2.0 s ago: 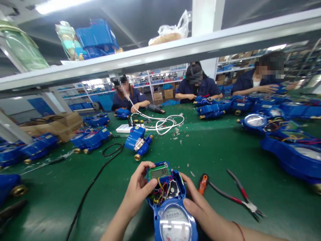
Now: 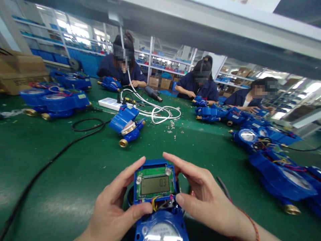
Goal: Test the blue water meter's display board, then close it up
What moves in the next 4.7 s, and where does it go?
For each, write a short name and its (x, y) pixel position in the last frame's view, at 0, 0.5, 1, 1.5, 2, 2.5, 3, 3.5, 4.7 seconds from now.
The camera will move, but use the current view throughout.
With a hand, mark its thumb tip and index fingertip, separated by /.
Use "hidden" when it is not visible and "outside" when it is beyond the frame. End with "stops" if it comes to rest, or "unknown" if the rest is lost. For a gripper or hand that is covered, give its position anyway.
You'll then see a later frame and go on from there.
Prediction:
LCD display board in blue holder: (155, 182) (154, 181) (154, 181) (153, 181) (154, 182) (153, 180) (152, 178) (151, 176) (150, 174)
left hand: (150, 199)/(144, 161) (151, 199)/(140, 161) (152, 199)/(147, 160) (152, 200)/(145, 164) (152, 195)/(145, 164) (150, 192)/(140, 161) (151, 191)/(142, 160) (147, 187)/(140, 156) (145, 182)/(139, 154)
right hand: (174, 196)/(166, 156) (169, 199)/(164, 157) (168, 198)/(163, 158) (168, 201)/(163, 158) (168, 200)/(162, 160) (167, 201)/(162, 158) (164, 197)/(163, 156) stops

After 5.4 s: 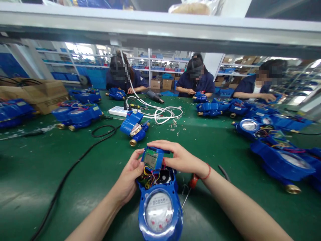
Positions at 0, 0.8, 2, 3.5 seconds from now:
LCD display board in blue holder: (152, 159) (140, 161) (136, 165) (139, 165)
left hand: (147, 160)/(147, 152) (133, 161)/(141, 156) (123, 165)/(142, 152) (126, 162)/(141, 159)
right hand: (158, 161)/(148, 146) (160, 164)/(157, 135) (158, 163)/(156, 160) (177, 146)/(177, 148)

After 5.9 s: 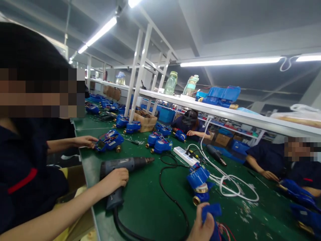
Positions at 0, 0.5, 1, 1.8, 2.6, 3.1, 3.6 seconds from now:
blue water meter: hidden hidden outside outside (232, 229) (230, 230) (230, 230)
LCD display board in blue holder: (213, 218) (221, 226) (232, 235) outside (235, 207) stops

